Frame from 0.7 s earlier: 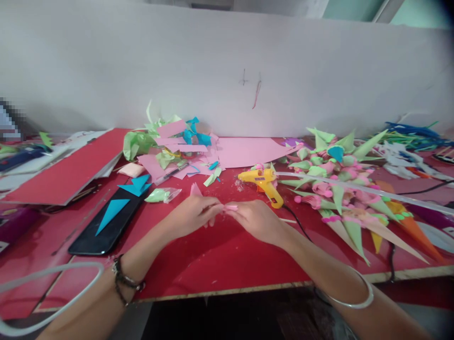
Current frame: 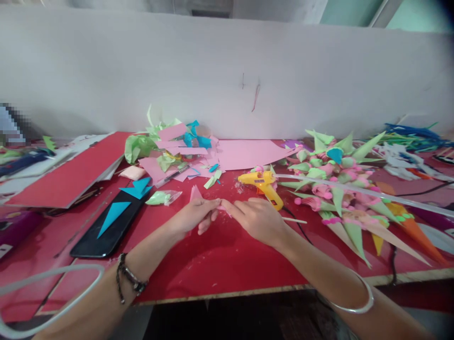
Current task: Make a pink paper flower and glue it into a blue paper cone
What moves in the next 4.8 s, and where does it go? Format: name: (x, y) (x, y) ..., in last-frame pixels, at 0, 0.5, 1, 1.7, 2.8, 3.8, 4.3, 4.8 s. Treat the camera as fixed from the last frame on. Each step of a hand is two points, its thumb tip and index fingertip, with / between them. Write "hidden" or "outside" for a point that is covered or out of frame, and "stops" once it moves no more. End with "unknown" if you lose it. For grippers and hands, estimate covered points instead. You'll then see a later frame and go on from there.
pink paper petal: (195, 194) (196, 191) (194, 191) (193, 193) (197, 195) (226, 196) (230, 199) (230, 199)
left hand: (221, 198)/(213, 222) (220, 200)/(212, 218) (218, 198)/(210, 219) (220, 199)/(205, 219) (203, 199)/(193, 197) (221, 205)/(223, 192) (224, 202)/(225, 207) (224, 207)/(224, 212)
right hand: (234, 211)/(222, 202) (226, 211)/(223, 216) (225, 212)/(229, 216) (225, 214)/(229, 215) (230, 212)/(231, 220) (228, 205)/(231, 217) (228, 205)/(217, 200) (229, 206)/(219, 204)

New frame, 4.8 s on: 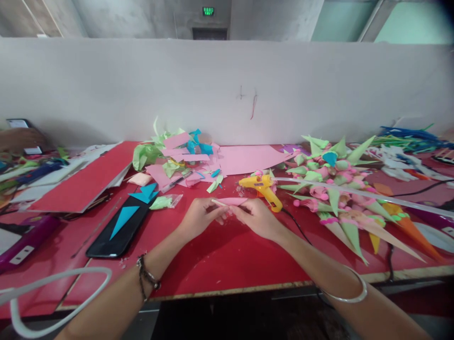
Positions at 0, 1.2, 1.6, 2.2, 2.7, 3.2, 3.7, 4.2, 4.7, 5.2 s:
thin wooden stick: (221, 204) (229, 209) (229, 207) (228, 207) (223, 202) (220, 206) (220, 211) (220, 214) (220, 215) (224, 216)
pink paper petal: (232, 201) (234, 204) (232, 203) (230, 204) (234, 200) (234, 203) (232, 206) (232, 208) stops
left hand: (227, 209)/(227, 214) (223, 200)/(218, 223) (223, 199)/(220, 224) (223, 200)/(222, 225) (223, 202)/(222, 212) (226, 209)/(226, 217) (228, 212)/(224, 225) (228, 216)/(218, 228) (224, 215)/(216, 230) (225, 209)/(215, 227)
right hand: (231, 207)/(221, 206) (228, 211)/(225, 214) (230, 209)/(231, 213) (230, 210)/(231, 208) (231, 208)/(231, 212) (230, 212)/(234, 226) (230, 214)/(231, 232) (229, 217)/(230, 233) (228, 220)/(231, 233) (226, 218)/(225, 233)

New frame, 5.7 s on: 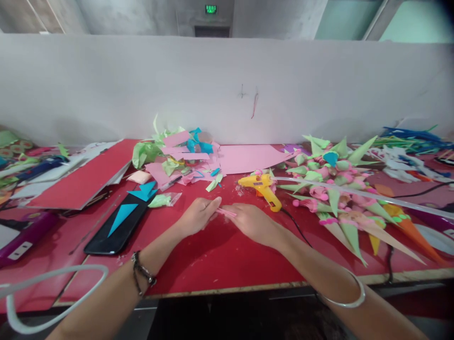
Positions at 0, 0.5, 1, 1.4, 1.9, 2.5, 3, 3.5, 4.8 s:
thin wooden stick: (219, 211) (219, 211) (220, 211) (219, 210) (220, 212) (222, 206) (220, 205) (217, 208) (212, 223)
left hand: (221, 198)/(209, 220) (222, 198)/(212, 220) (220, 203)/(213, 219) (222, 200)/(213, 218) (223, 204)/(212, 221) (223, 200)/(216, 217) (222, 196)/(214, 217) (219, 200)/(209, 217) (198, 194)/(194, 200)
right hand: (228, 214)/(221, 217) (229, 215)/(225, 217) (225, 213)/(230, 232) (230, 214)/(229, 217) (225, 214)/(227, 226) (227, 211)/(230, 222) (226, 211)/(233, 212) (224, 214)/(224, 216) (202, 208)/(198, 195)

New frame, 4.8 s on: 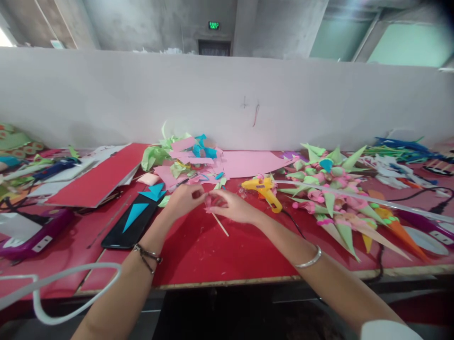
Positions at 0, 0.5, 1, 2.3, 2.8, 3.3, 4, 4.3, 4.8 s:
thin wooden stick: (219, 222) (222, 215) (225, 216) (229, 211) (230, 211) (229, 213) (224, 215) (207, 211) (211, 211)
stack of curled pink petals: (210, 200) (214, 200) (218, 193) (215, 192) (216, 192) (220, 202) (227, 209) stops
left hand: (206, 195)/(202, 200) (210, 191)/(206, 197) (216, 199)/(217, 199) (205, 193)/(205, 194) (207, 195)/(208, 196) (215, 198)/(215, 200) (216, 204)/(216, 209) (207, 203)/(202, 207) (198, 186)/(201, 185)
right hand: (210, 207)/(206, 195) (213, 208)/(208, 199) (219, 201)/(214, 196) (220, 203)/(213, 189) (223, 195)/(216, 188) (224, 195)/(218, 193) (223, 196)/(220, 197) (225, 196)/(220, 198) (227, 195)/(222, 199)

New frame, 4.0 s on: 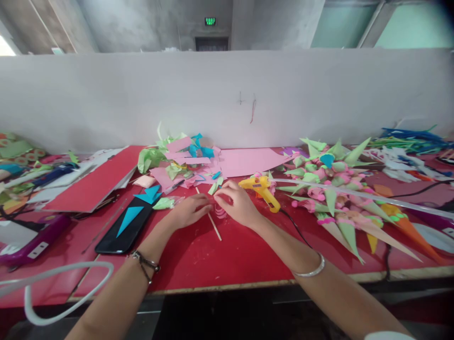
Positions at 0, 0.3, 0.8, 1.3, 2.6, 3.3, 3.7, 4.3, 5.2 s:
thin wooden stick: (211, 219) (194, 215) stops
stack of curled pink petals: hidden hidden hidden (200, 174) (214, 186) (212, 187) (212, 187) stops
left hand: (211, 206)/(212, 210) (202, 204)/(198, 209) (193, 188)/(197, 186) (198, 180)/(196, 182) (208, 189)/(205, 191) stops
right hand: (217, 197)/(214, 198) (219, 197)/(214, 199) (221, 196)/(216, 200) (221, 192)/(218, 183) (219, 193)/(213, 185) (219, 192)/(212, 185) (219, 194)/(212, 186) (222, 190)/(216, 185) (219, 191)/(221, 190)

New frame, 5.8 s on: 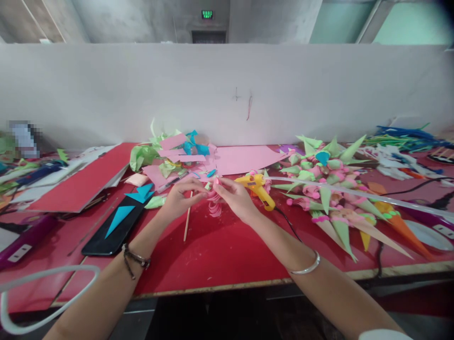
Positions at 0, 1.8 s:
stack of curled pink petals: (212, 190) (209, 208)
left hand: (208, 195)/(209, 195) (199, 202)/(203, 204)
right hand: (214, 186)/(208, 180) (257, 196)/(261, 193)

